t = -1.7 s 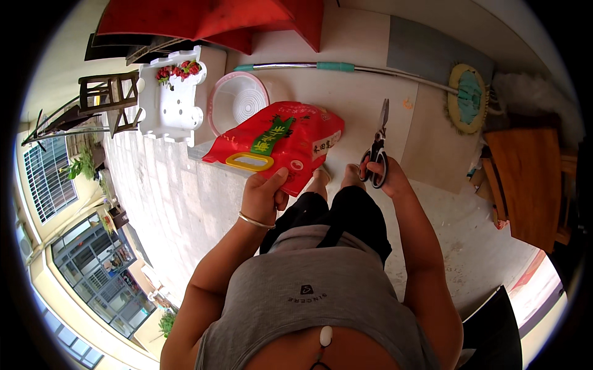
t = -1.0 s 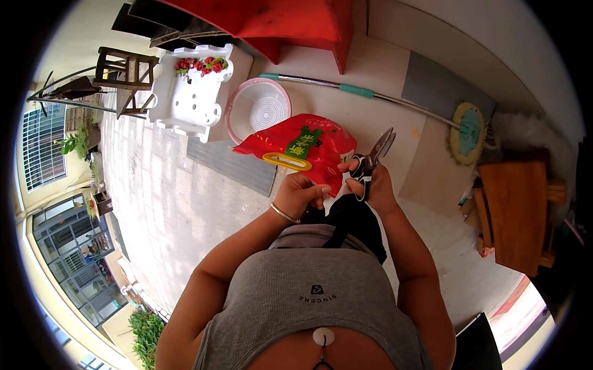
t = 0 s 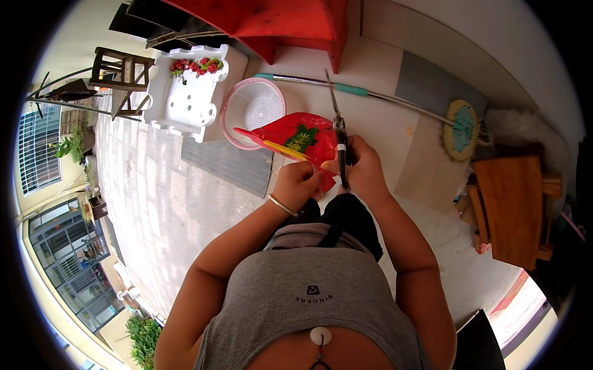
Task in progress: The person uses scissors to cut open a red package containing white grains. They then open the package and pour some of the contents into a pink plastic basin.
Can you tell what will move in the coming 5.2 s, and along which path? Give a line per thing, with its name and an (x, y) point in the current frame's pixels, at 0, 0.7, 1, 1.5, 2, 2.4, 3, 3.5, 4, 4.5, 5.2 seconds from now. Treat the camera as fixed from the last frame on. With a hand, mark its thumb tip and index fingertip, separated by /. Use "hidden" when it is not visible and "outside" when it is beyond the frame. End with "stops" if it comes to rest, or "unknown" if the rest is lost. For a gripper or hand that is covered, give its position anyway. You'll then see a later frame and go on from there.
red rice bag: (296, 141) (316, 140) (306, 141) (301, 141) (305, 143) (300, 144) (294, 145) (289, 142) (284, 142) (286, 144) (289, 146)
black-handled scissors: (339, 134) (395, 158) (387, 151) stops
green label tag: (301, 139) (309, 131) (304, 136) (307, 135) (306, 136) (304, 141) (305, 143) (311, 139) (314, 141) (315, 137) (313, 134)
left hand: (319, 173)/(322, 179) (320, 165)/(319, 148) (316, 166)/(311, 164) (318, 165)/(313, 162) (307, 164)/(301, 158) (315, 175)/(312, 186) (305, 181)/(302, 190) (312, 171)/(310, 178) (310, 177)/(308, 179) (310, 178)/(308, 179) (305, 159)/(296, 155)
right hand: (326, 165)/(341, 153) (384, 166)/(395, 166) (361, 165)/(361, 152) (331, 187)/(329, 179) (347, 191)/(349, 189) (345, 192)/(347, 186) (321, 169)/(327, 162) (324, 166)/(325, 166) (315, 163)/(306, 159) (315, 157)/(315, 157) (306, 153)/(311, 148)

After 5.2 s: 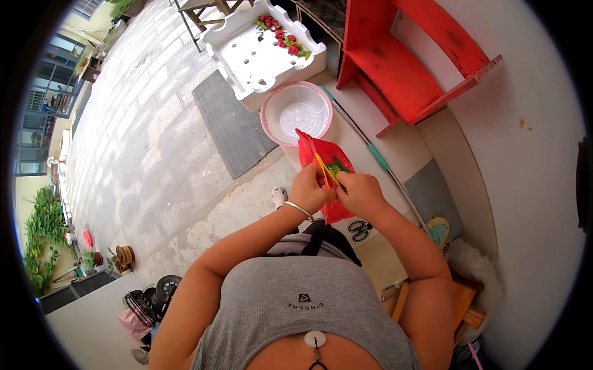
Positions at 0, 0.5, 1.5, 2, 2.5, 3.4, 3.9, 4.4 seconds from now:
red rice bag: (327, 168) (327, 172) (340, 167) (330, 174) stops
yellow plastic handle: (322, 169) (317, 167) (283, 182) (281, 133) (317, 122) (251, 157) hidden hidden
yellow plastic handle: (327, 170) (323, 169) (395, 138) (377, 149) (376, 154) (382, 204) (379, 202) (376, 200)
green label tag: (335, 167) (335, 164) (392, 149) (375, 152) (369, 152) (286, 114) stops
left hand: (331, 187)/(324, 178) (321, 181)/(323, 182) (288, 179)/(290, 183) (292, 144)/(285, 140) (315, 128)/(308, 127) (254, 146)/(256, 151) (308, 223)/(306, 227) (285, 213)/(282, 211)
right hand: (339, 184)/(344, 184) (332, 177)/(337, 177) (391, 150)/(383, 135) (374, 162)/(370, 152) (377, 165)/(371, 147) (383, 200)/(379, 200) (367, 216)/(367, 215) (367, 222)/(364, 223)

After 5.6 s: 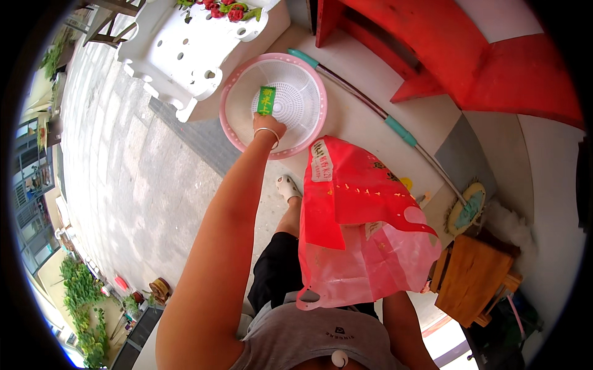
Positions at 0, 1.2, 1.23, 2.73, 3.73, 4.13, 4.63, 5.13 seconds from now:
red rice bag: (361, 222) (371, 232) (371, 231) (363, 225) (352, 241) stops
left hand: (279, 125)/(267, 120) (318, 256)/(335, 232) (317, 243)/(337, 219) (288, 241)/(325, 215) (284, 242)/(317, 204) (282, 240)/(314, 201) (281, 243)/(311, 200) (297, 248)/(322, 210)
right hand: (378, 239)/(374, 238) (376, 299)/(372, 291) (378, 300)/(374, 294) (352, 209)/(346, 195) (394, 223)/(369, 209) (396, 227)/(372, 205) (396, 227)/(378, 203) (377, 256)/(373, 229)

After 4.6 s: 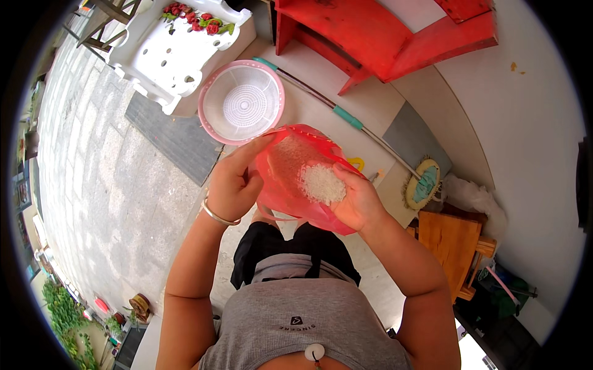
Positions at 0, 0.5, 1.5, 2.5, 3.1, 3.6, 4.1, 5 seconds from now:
left hand: (249, 177)/(269, 139) (262, 178)/(276, 139) (265, 180)/(276, 145) (281, 187)/(289, 170) (266, 210)/(267, 201) (195, 231)/(190, 232) (217, 222)/(215, 224) (294, 214)/(294, 192)
right hand: (337, 164)/(322, 153) (329, 197)/(323, 177) (329, 193)/(322, 167) (357, 199)/(326, 162) (339, 221)/(303, 186) (346, 206)/(320, 180) (383, 192)/(382, 176) (274, 208)/(272, 210)

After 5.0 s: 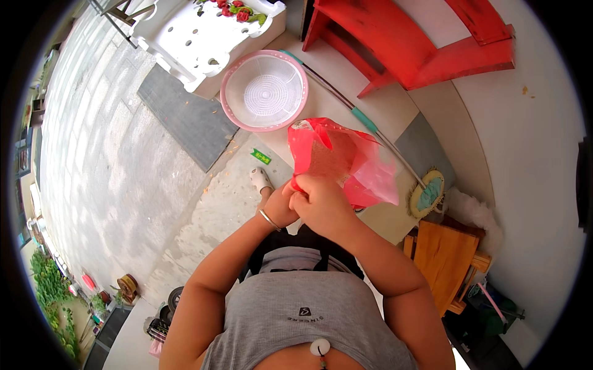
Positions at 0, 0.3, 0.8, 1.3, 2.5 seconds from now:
red rice bag: (335, 162) (349, 149) (345, 191) (354, 199) (379, 172)
left hand: (307, 205)/(309, 184) (295, 189)/(291, 179) (297, 163)/(298, 174) (306, 178)/(312, 183) (318, 168)/(330, 174)
right hand: (296, 194)/(293, 196) (339, 200)/(353, 207) (374, 225)/(386, 235) (368, 243)/(381, 217) (430, 181)/(427, 168)

